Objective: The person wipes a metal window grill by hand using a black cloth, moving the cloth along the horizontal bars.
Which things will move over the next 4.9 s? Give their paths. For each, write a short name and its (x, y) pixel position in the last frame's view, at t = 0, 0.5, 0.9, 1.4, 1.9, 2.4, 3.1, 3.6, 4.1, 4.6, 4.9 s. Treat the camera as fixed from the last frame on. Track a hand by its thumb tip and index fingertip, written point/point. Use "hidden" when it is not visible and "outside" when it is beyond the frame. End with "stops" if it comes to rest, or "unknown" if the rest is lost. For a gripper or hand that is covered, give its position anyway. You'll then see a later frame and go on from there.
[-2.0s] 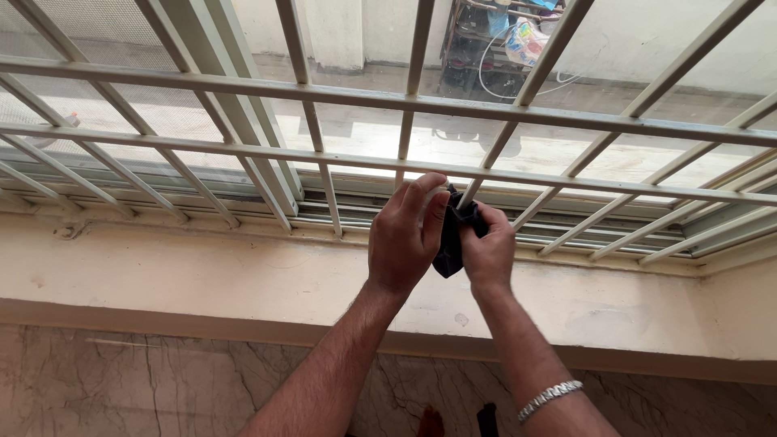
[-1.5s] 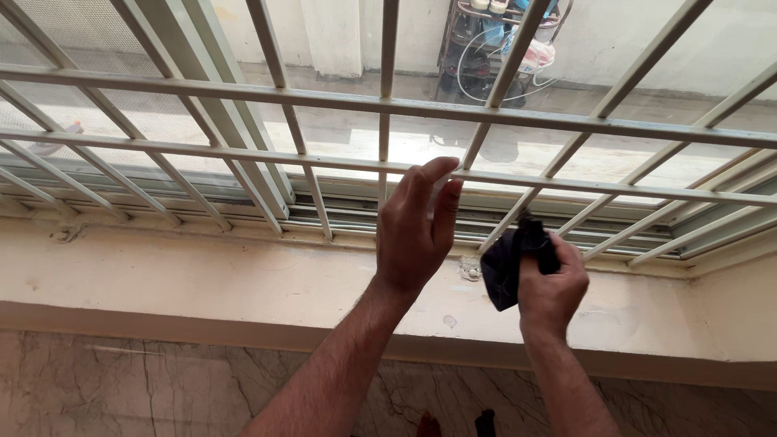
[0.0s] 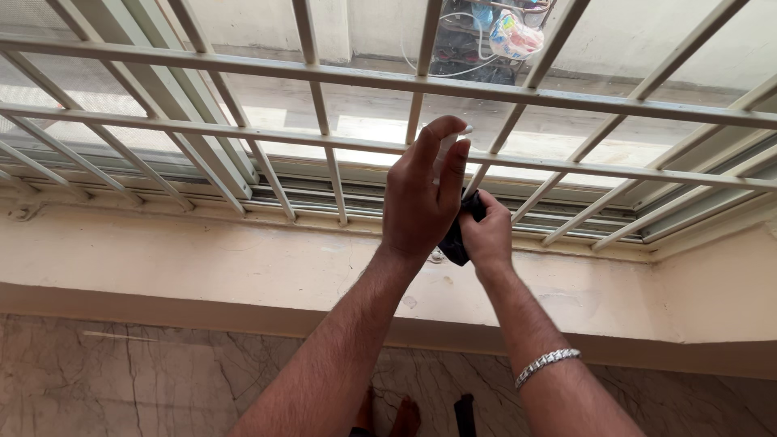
black cloth: (460, 229) (451, 232) (466, 244) (509, 223) (506, 222) (494, 229) (498, 211) (589, 243) (559, 226) (544, 250) (549, 222)
small clear spray bottle: (442, 155) (415, 188) (431, 198) (502, 180) (490, 185) (482, 192) (482, 192) (531, 204) (556, 190) (558, 189) (549, 188)
left hand: (464, 146)/(456, 124) (434, 172)/(431, 155) (450, 185)/(445, 167) (524, 167)/(519, 148) (509, 173)/(504, 156) (499, 180)/(493, 164) (501, 180)/(495, 162) (556, 193)/(549, 174) (579, 175)/(572, 157) (580, 178)/(571, 161) (568, 178)/(560, 163)
right hand: (456, 207)/(455, 192) (448, 220)/(447, 215) (469, 231)/(473, 218) (506, 200)/(502, 192) (499, 205)/(495, 196) (494, 207)/(495, 201) (497, 187)/(497, 186) (611, 217)/(609, 215) (552, 197)/(547, 194) (538, 229)/(531, 217) (550, 202)/(545, 197)

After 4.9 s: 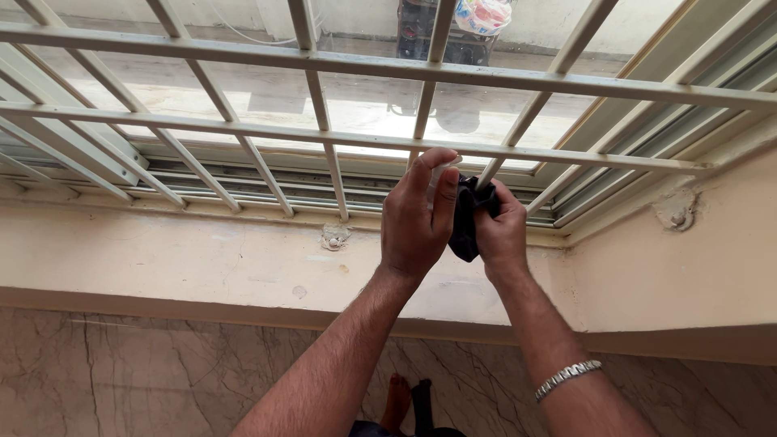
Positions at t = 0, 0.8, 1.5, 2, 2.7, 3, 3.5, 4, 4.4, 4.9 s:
black cloth: (469, 216) (476, 220) (566, 191) (554, 202) (517, 245) (570, 233) outside outside outside outside
small clear spray bottle: (436, 185) (457, 156) (540, 183) (541, 189) (543, 172) (550, 159) outside outside hidden hidden
left hand: (453, 174)/(449, 157) (476, 147)/(471, 124) (562, 176)/(556, 151) (560, 187)/(552, 163) (564, 162)/(558, 142) (585, 147)/(576, 128) outside outside unknown
right hand: (469, 195)/(466, 189) (478, 202)/(473, 194) (552, 184)/(564, 177) (531, 192)/(537, 195) (513, 231)/(519, 217) (589, 228)/(601, 199) outside outside unknown

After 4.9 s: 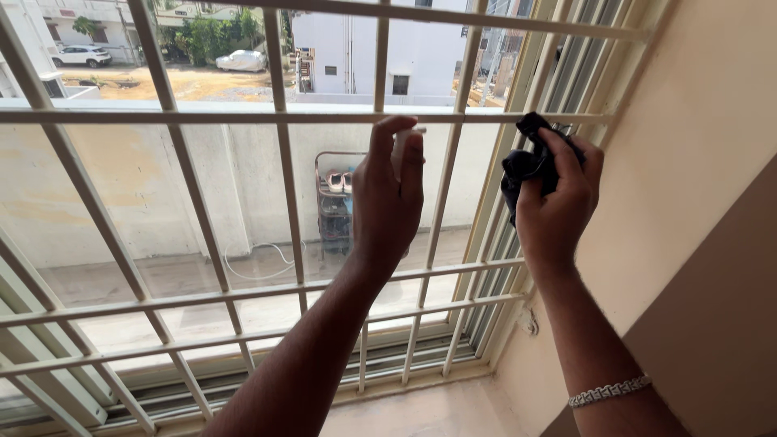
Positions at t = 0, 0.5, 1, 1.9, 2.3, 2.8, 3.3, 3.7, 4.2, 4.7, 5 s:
black cloth: (528, 168) (506, 141) (496, 135) (470, 139) (396, 148) (312, 148) (322, 177) (323, 185) (317, 241) (327, 191) (334, 159)
small clear spray bottle: (399, 153) (360, 154) (329, 156) (330, 140) (317, 137) (234, 142) (229, 173) (233, 182) (221, 185) (206, 188) (197, 186)
left hand: (415, 138)/(413, 124) (377, 135)/(373, 123) (341, 137)/(342, 125) (338, 123)/(342, 113) (330, 116)/(334, 107) (243, 121)/(253, 116) (235, 157)/(245, 147) (239, 160)/(244, 149) (226, 170)/(239, 157) (210, 171)/(220, 158) (200, 171)/(213, 159)
right hand: (535, 166)/(543, 134) (509, 147)/(516, 112) (497, 140)/(505, 107) (483, 140)/(480, 118) (412, 165)/(403, 146) (334, 150)/(323, 129) (326, 172)/(332, 151) (313, 176)/(328, 148) (303, 243)/(314, 223) (308, 199)/(329, 184) (316, 159)/(349, 135)

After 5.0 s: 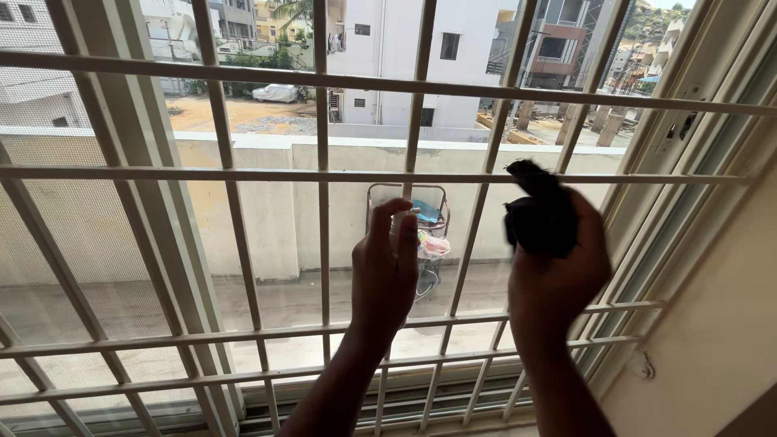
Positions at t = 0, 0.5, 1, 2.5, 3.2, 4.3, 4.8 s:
black cloth: (539, 214) (444, 192) (413, 197) (462, 194) (532, 196) (581, 218) (604, 207)
small clear spray bottle: (398, 231) (366, 201) (368, 190) (372, 211) (453, 211) (469, 215) (550, 192)
left hand: (410, 218)/(408, 206) (377, 183)/(377, 173) (378, 162)/(378, 151) (383, 164)/(385, 159) (468, 165)/(467, 161) (475, 163)/(472, 159) (573, 154)/(561, 148)
right hand: (524, 213)/(554, 193) (446, 195)/(447, 164) (422, 209)/(426, 176) (454, 196)/(456, 170) (536, 204)/(533, 174) (569, 201)/(574, 178) (602, 188)/(594, 172)

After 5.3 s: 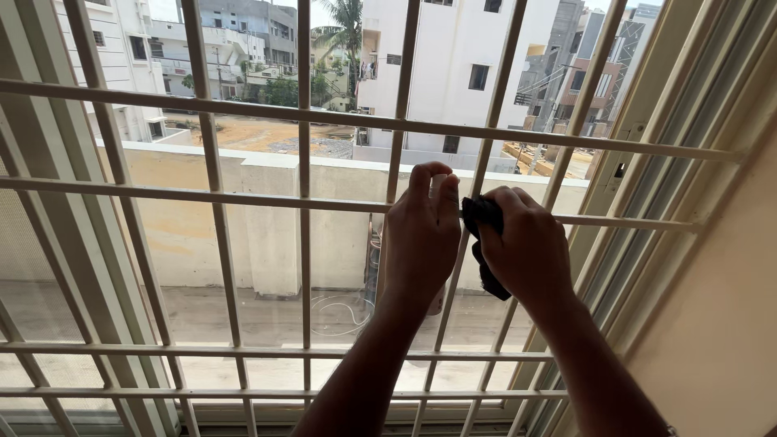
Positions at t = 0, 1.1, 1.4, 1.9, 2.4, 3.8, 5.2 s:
black cloth: (484, 237) (561, 241) (564, 244) (578, 246) (630, 237) (532, 177) (551, 203)
small clear spray bottle: (437, 218) (505, 229) (511, 232) (509, 241) (570, 235) (445, 215) (497, 179)
left hand: (451, 177)/(447, 172) (529, 196)/(520, 192) (529, 200)/(522, 196) (528, 194)/(522, 190) (591, 202)/(582, 199) (460, 161)/(460, 158) (525, 170)/(499, 145)
right hand: (478, 212)/(486, 204) (560, 235)/(557, 211) (566, 230)/(562, 210) (588, 238)/(583, 208) (639, 225)/(641, 205) (527, 168)/(545, 159) (538, 180)/(563, 194)

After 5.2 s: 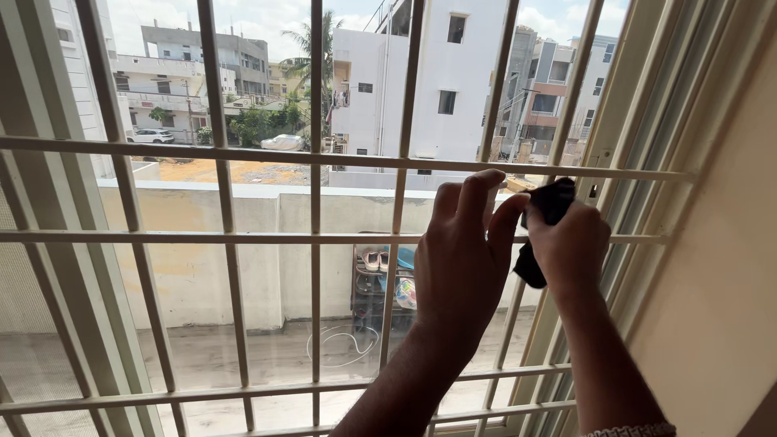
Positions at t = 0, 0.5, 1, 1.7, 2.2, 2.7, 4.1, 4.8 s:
black cloth: (543, 225) (534, 234) (516, 224) (604, 210) (572, 248) (603, 233) (612, 200) (533, 208)
small clear spray bottle: (494, 209) (471, 195) (460, 181) (522, 183) (542, 191) (540, 193) (528, 160) (428, 173)
left hand: (520, 200)/(493, 178) (496, 180)/(472, 162) (482, 162)/(457, 148) (545, 168)/(524, 153) (562, 177)/(542, 167) (561, 178)/(541, 169) (545, 144)/(535, 141) (439, 156)/(436, 153)
right hand: (528, 204)/(552, 216) (521, 215)/(550, 224) (506, 197)/(523, 203) (597, 192)/(620, 192) (562, 226)/(591, 206) (624, 249)/(630, 214) (622, 192)/(628, 163) (547, 195)/(551, 167)

